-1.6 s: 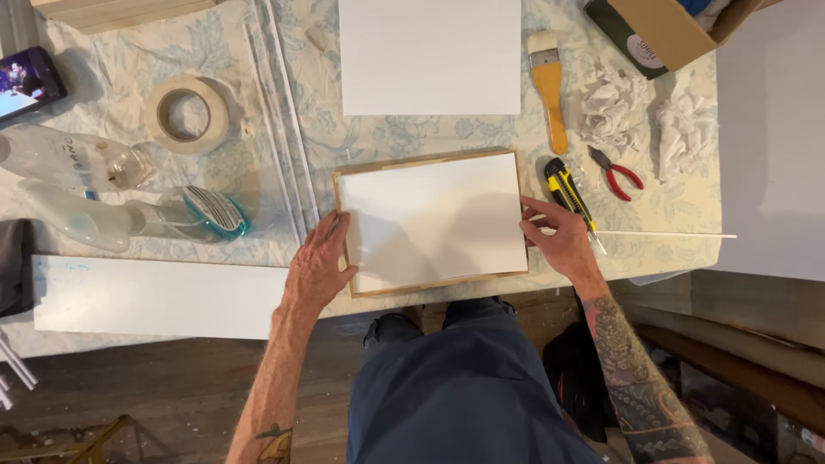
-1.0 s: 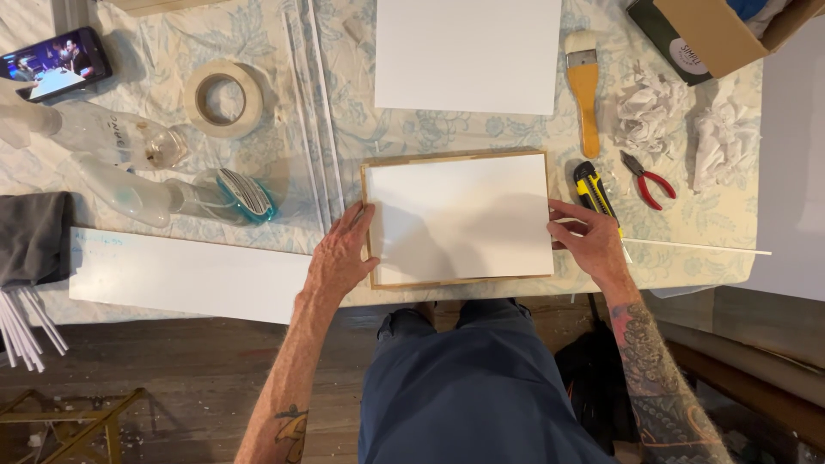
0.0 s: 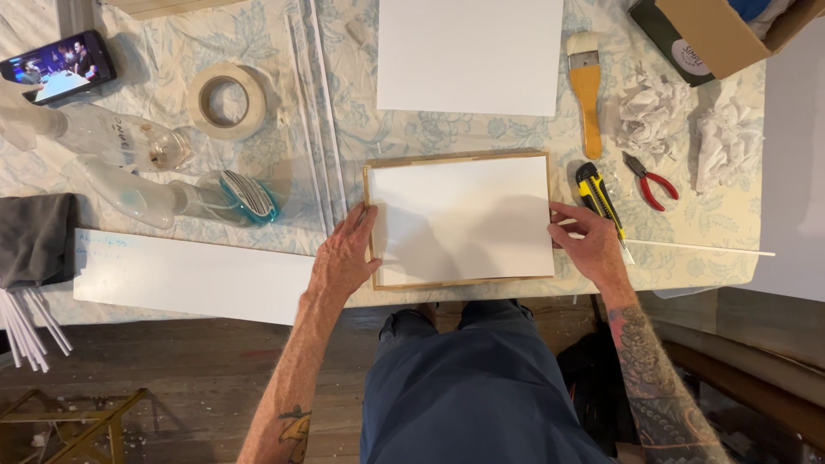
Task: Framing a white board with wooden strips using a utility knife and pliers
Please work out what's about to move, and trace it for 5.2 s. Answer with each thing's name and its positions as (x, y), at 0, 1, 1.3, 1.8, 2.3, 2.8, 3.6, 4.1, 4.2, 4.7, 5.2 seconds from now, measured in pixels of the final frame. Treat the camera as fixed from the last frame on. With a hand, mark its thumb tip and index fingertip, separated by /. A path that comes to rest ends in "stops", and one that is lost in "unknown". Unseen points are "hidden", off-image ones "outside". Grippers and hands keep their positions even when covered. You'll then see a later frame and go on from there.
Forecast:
left hand: (377, 265)/(375, 208) (378, 266)/(375, 209) (379, 265)/(376, 210) (379, 265)/(376, 208) (378, 265)/(374, 209) (376, 265)/(374, 210) (384, 291)/(382, 288) (383, 291)/(382, 288) (391, 288)/(391, 283) (536, 269)/(535, 267) (535, 273)/(534, 270)
right hand: (549, 228)/(553, 206) (540, 206)/(542, 180) (533, 198)/(542, 166) (528, 194)/(538, 161) (542, 238)/(538, 211) (540, 294)/(540, 274) (548, 278)/(540, 270) (550, 276)/(539, 270) (546, 278)/(540, 268) (547, 278)/(560, 247) (547, 279)/(556, 251)

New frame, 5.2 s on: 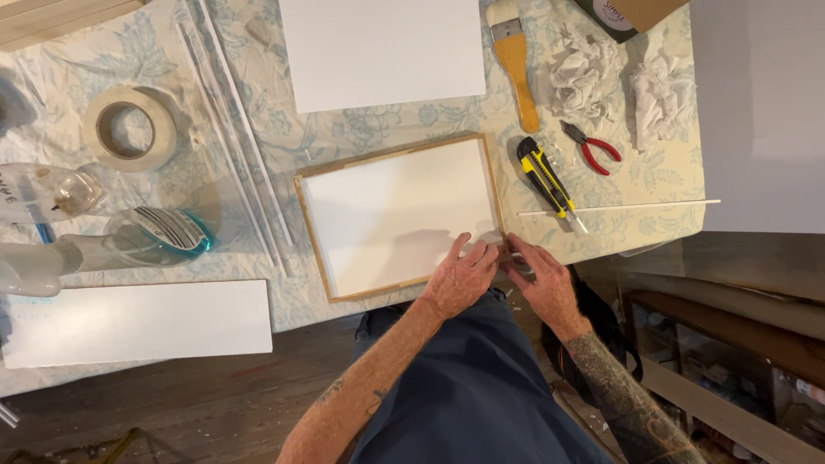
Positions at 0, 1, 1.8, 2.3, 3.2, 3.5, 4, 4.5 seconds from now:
left hand: (490, 260)/(490, 257) (310, 206)/(295, 194) (302, 197)/(291, 185) (302, 198)/(290, 186) (399, 185)/(398, 169) (423, 197)/(421, 183) (439, 183)/(437, 158) (444, 178)/(441, 153)
right hand: (503, 264)/(507, 235) (480, 223)/(486, 196) (471, 167)/(472, 141) (475, 159)/(472, 147) (475, 151)/(472, 149) (471, 149)/(470, 147) (470, 148)/(467, 147) (466, 150)/(462, 147)

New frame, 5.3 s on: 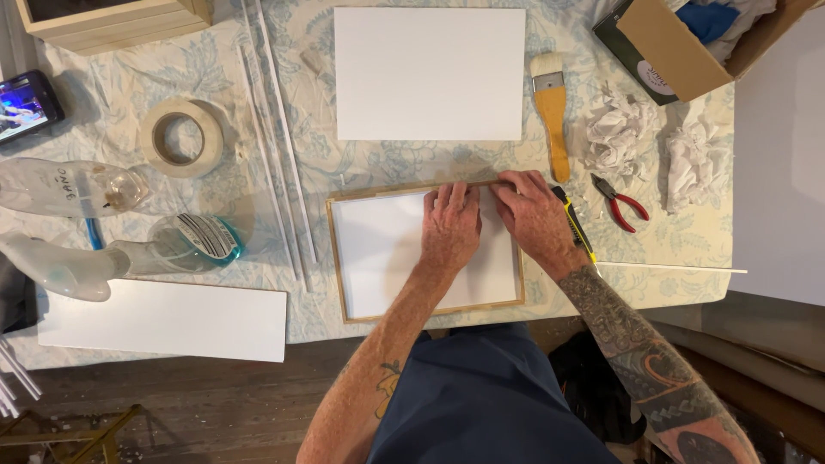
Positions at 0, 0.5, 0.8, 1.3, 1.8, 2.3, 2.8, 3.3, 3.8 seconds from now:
left hand: (472, 212)/(474, 191) (473, 210)/(476, 189) (481, 207)/(486, 185) (482, 204)/(486, 192) (473, 232)/(473, 212) (483, 228)/(483, 202) (490, 214)/(490, 189) stops

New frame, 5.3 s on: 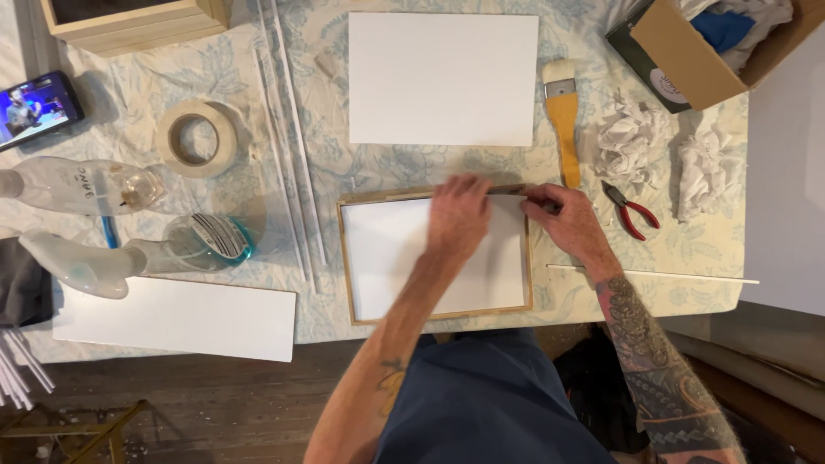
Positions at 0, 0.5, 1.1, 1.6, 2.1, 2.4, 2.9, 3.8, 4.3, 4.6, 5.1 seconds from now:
left hand: (485, 202)/(491, 190) (346, 218)/(346, 212) (343, 211)/(337, 199) (342, 211)/(336, 199) (340, 210)/(335, 200) (340, 211)/(335, 199) (345, 247)/(339, 222) (359, 329)/(340, 305) stops
right hand: (520, 206)/(522, 196) (523, 202)/(522, 192) (520, 201)/(523, 188) (520, 192)/(523, 178) (516, 190)/(517, 180) (517, 193)/(516, 180) (531, 207)/(528, 186) (366, 319)/(365, 318) (361, 321)/(351, 315) stops

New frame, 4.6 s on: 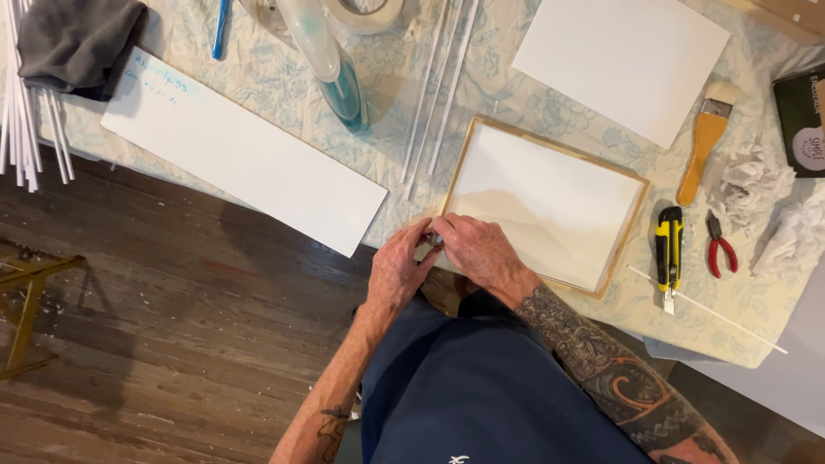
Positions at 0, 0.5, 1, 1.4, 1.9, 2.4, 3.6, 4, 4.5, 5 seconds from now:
yellow and black utility knife: hidden hidden hidden hidden hidden hidden (675, 242) (806, 315) (709, 305) (670, 300)
left hand: (440, 252)/(430, 220) (440, 254)/(433, 221) (440, 252)/(430, 222) (454, 254)/(454, 230) (525, 226)/(531, 195) (595, 213)/(599, 166) (572, 284)/(596, 250) (559, 274)/(573, 278) (580, 287)/(588, 283) (578, 304)/(591, 292)
right hand: (449, 241)/(442, 233) (448, 240)/(439, 228) (445, 242)/(443, 226) (503, 280)/(507, 270) (650, 217)/(656, 194) (618, 210)/(645, 178) (658, 254)/(681, 240) (796, 306)/(779, 299) (650, 302)/(667, 288) (617, 299)/(628, 283)

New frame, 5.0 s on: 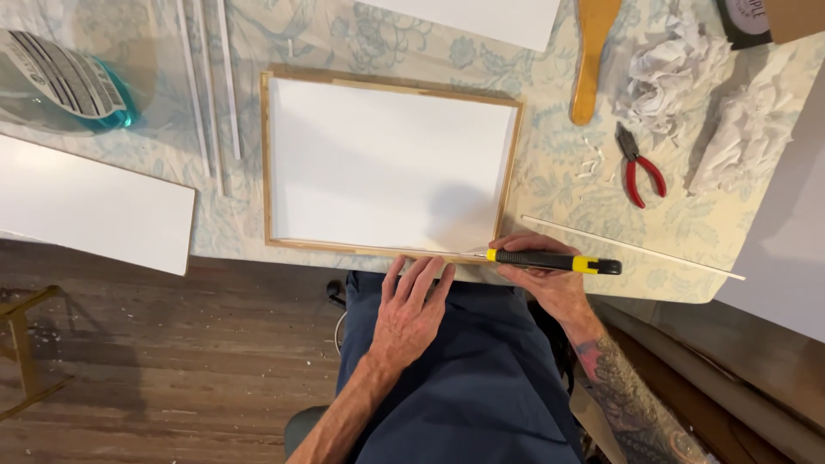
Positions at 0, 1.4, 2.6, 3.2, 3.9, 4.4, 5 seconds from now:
yellow and black utility knife: (552, 260) (543, 309) (572, 300) (566, 294) (568, 303) (591, 303) (586, 200)
left hand: (437, 287)/(451, 269) (447, 269)/(451, 256) (457, 256)/(446, 263) (458, 258)/(452, 265) (472, 256)/(465, 259) (472, 257)/(462, 266) (471, 260)/(465, 275)
right hand: (490, 269)/(500, 247) (523, 301)/(498, 280) (516, 294)/(523, 269) (511, 290)/(517, 269) (511, 297)/(516, 275) (525, 297)/(537, 278) (575, 217)/(605, 185)

